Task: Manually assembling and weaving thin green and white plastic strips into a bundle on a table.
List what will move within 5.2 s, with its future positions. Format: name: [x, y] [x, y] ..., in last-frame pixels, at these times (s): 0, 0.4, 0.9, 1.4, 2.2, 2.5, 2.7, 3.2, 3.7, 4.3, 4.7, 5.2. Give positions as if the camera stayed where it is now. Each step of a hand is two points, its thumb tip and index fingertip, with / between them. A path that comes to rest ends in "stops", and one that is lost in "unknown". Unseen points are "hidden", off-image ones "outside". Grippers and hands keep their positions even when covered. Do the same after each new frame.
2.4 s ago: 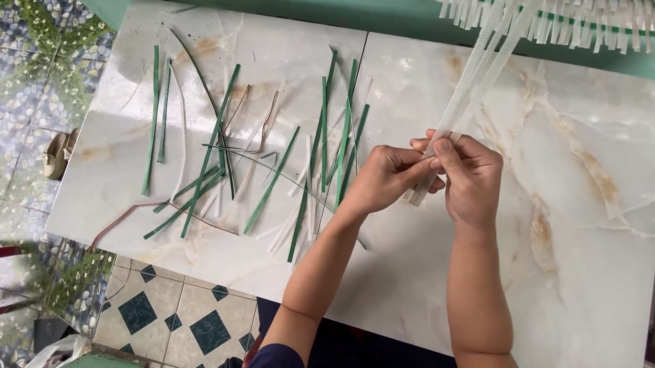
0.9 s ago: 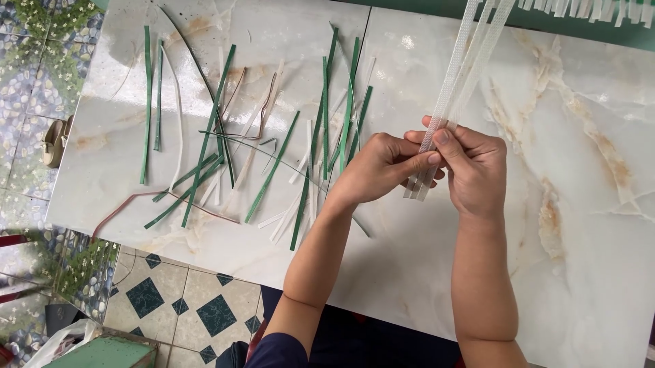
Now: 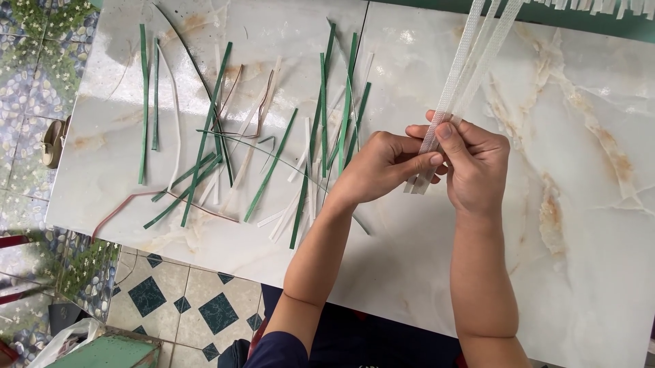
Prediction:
bundle of translucent white plastic strips: [456, 88] [455, 89] [454, 90] [454, 91] [451, 91] [452, 93] [444, 94] [421, 96] [436, 104] [427, 108] stops
long green plastic strip: [353, 100] [353, 100] [353, 100] [353, 100] [353, 100] [353, 100] [353, 100] [351, 104] [385, 103] [399, 99] stops
left hand: [446, 160]/[444, 169] [443, 159]/[441, 172] [442, 162]/[440, 174] [441, 163]/[440, 176] [441, 157]/[434, 176] [428, 163]/[420, 175] [429, 145]/[410, 127] [358, 133]/[350, 138] [383, 124]/[381, 128] [398, 135]/[400, 125] [406, 139]/[405, 130] [406, 141]/[406, 136]
right hand: [442, 128]/[431, 116] [442, 129]/[430, 118] [437, 132]/[427, 123] [434, 133]/[423, 121] [429, 128]/[419, 124] [437, 119]/[430, 118] [432, 121]/[426, 122] [406, 133]/[404, 137] [417, 133]/[414, 137] [406, 138]/[405, 143] [413, 133]/[411, 146] [414, 134]/[409, 150]

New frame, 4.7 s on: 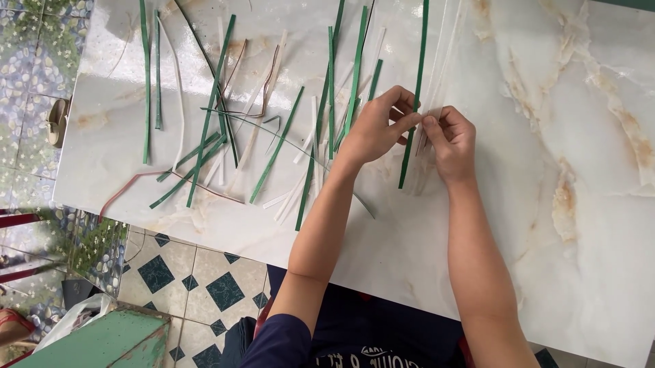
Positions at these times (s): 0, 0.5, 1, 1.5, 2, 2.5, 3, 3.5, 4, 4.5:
bundle of translucent white plastic strips: [438, 87] [439, 87] [444, 89] [456, 91] [443, 91] [458, 88] [477, 90] [478, 88] [498, 89] [534, 90]
long green plastic strip: [419, 80] [418, 75] [419, 77] [430, 81] [415, 79] [408, 71] [412, 56] [517, 83] [528, 89] [533, 99]
left hand: [418, 118]/[418, 109] [419, 121]/[419, 116] [417, 117]/[422, 114] [413, 105]/[416, 99] [424, 108]/[422, 100] [407, 96]/[408, 85] [391, 84]/[399, 88] [427, 114]/[433, 109] [418, 113]/[420, 116] [412, 117]/[413, 125]
right hand: [426, 113]/[423, 126] [427, 114]/[422, 131] [430, 113]/[425, 122] [437, 110]/[432, 113] [428, 114]/[420, 118] [441, 110]/[432, 117] [456, 111]/[439, 121] [440, 112]/[436, 114] [456, 109]/[448, 111] [500, 109]/[494, 107]

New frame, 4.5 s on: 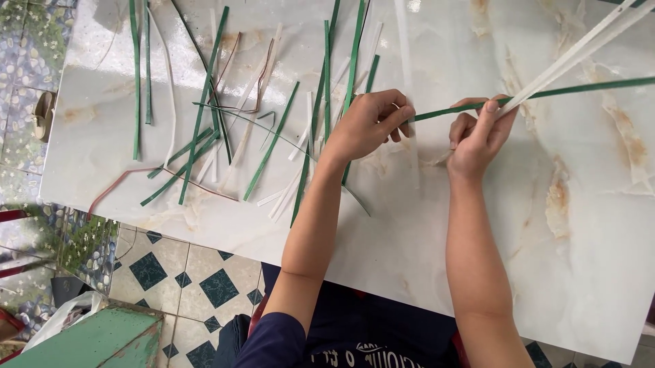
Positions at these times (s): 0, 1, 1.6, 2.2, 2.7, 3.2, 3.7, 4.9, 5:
bundle of translucent white plastic strips: [532, 87] [476, 82] [472, 83] [482, 74] [530, 80] [481, 75] [453, 76] [448, 82] [446, 81]
long green plastic strip: [532, 95] [525, 85] [538, 80] [573, 79] [546, 54] [472, 69] [447, 68] [382, 61] [376, 59]
left hand: [410, 113]/[411, 121] [406, 97]/[407, 103] [425, 121]/[419, 112] [412, 117]/[414, 116] [409, 107]/[416, 103] [424, 139]/[428, 135] [424, 133]/[421, 133] [384, 127]/[373, 112] [379, 130]/[364, 113]
right hand: [498, 105]/[492, 103] [424, 110]/[434, 109] [422, 113]/[437, 109] [448, 106]/[434, 108] [488, 111]/[479, 105] [459, 102]/[444, 95] [447, 101]/[441, 90] [443, 101]/[442, 103] [443, 101]/[439, 104]

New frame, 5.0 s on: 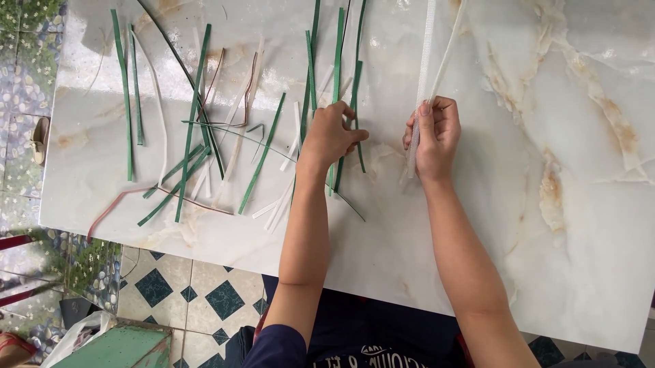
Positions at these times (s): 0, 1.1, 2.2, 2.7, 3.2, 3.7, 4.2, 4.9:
bundle of translucent white plastic strips: [428, 84] [412, 82] [412, 85] [417, 85] [412, 83] [407, 85] [402, 85] [408, 85]
left hand: [366, 136]/[350, 120] [413, 110]/[406, 101] [412, 110]/[407, 100] [417, 116]/[413, 103] [414, 109]/[409, 99] stops
right hand: [426, 105]/[423, 107] [421, 107]/[407, 128] [418, 108]/[405, 124] [423, 109]/[412, 125] [419, 108]/[408, 132] [416, 111]/[406, 132] [410, 112]/[404, 129] [417, 110]/[407, 137]

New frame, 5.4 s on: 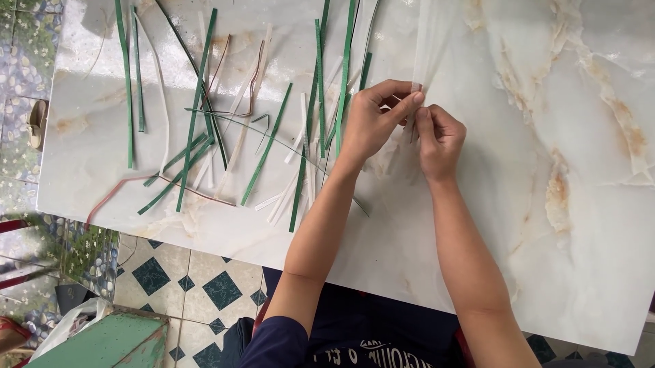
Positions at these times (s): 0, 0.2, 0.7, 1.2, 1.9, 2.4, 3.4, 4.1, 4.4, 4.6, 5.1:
bundle of translucent white plastic strips: [423, 78] [420, 79] [409, 73] [431, 75] [426, 69] [427, 72] [429, 78] stops
left hand: [422, 96]/[420, 88] [426, 102]/[423, 92] [415, 106]/[411, 106] [429, 108]/[434, 108] [428, 111]/[431, 105] [424, 112]/[431, 109] [426, 121]/[431, 110] stops
right hand: [423, 106]/[412, 133] [432, 104]/[413, 123] [417, 112]/[402, 121] [434, 115]/[416, 124] [429, 106]/[414, 120] [425, 106]/[408, 124] [435, 107]/[425, 138] [436, 107]/[425, 133] [437, 107]/[423, 130] [433, 107]/[421, 131] [432, 109]/[420, 129]

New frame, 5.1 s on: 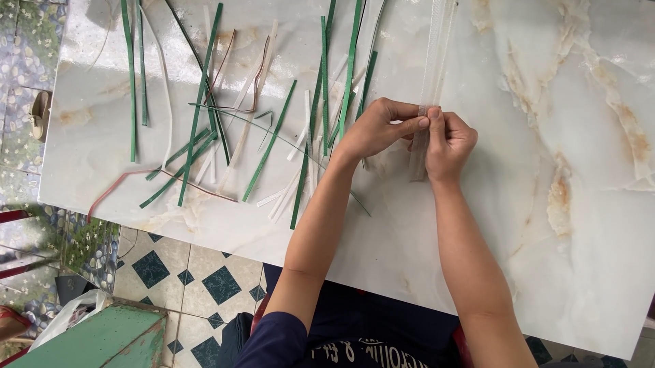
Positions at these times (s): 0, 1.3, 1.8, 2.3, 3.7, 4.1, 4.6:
bundle of translucent white plastic strips: [433, 80] [442, 79] [442, 79] [450, 79] [446, 82] [452, 82] [459, 81]
left hand: [430, 126]/[434, 111] [435, 128]/[439, 106] [435, 128]/[440, 108] [443, 126]/[446, 111] [429, 130]/[430, 126] [437, 134]/[438, 126] [439, 136]/[440, 129]
right hand: [436, 110]/[423, 130] [438, 108]/[425, 130] [440, 109]/[425, 130] [450, 106]/[430, 140] [440, 100]/[435, 105] [434, 101]/[426, 105] [437, 102]/[430, 113]

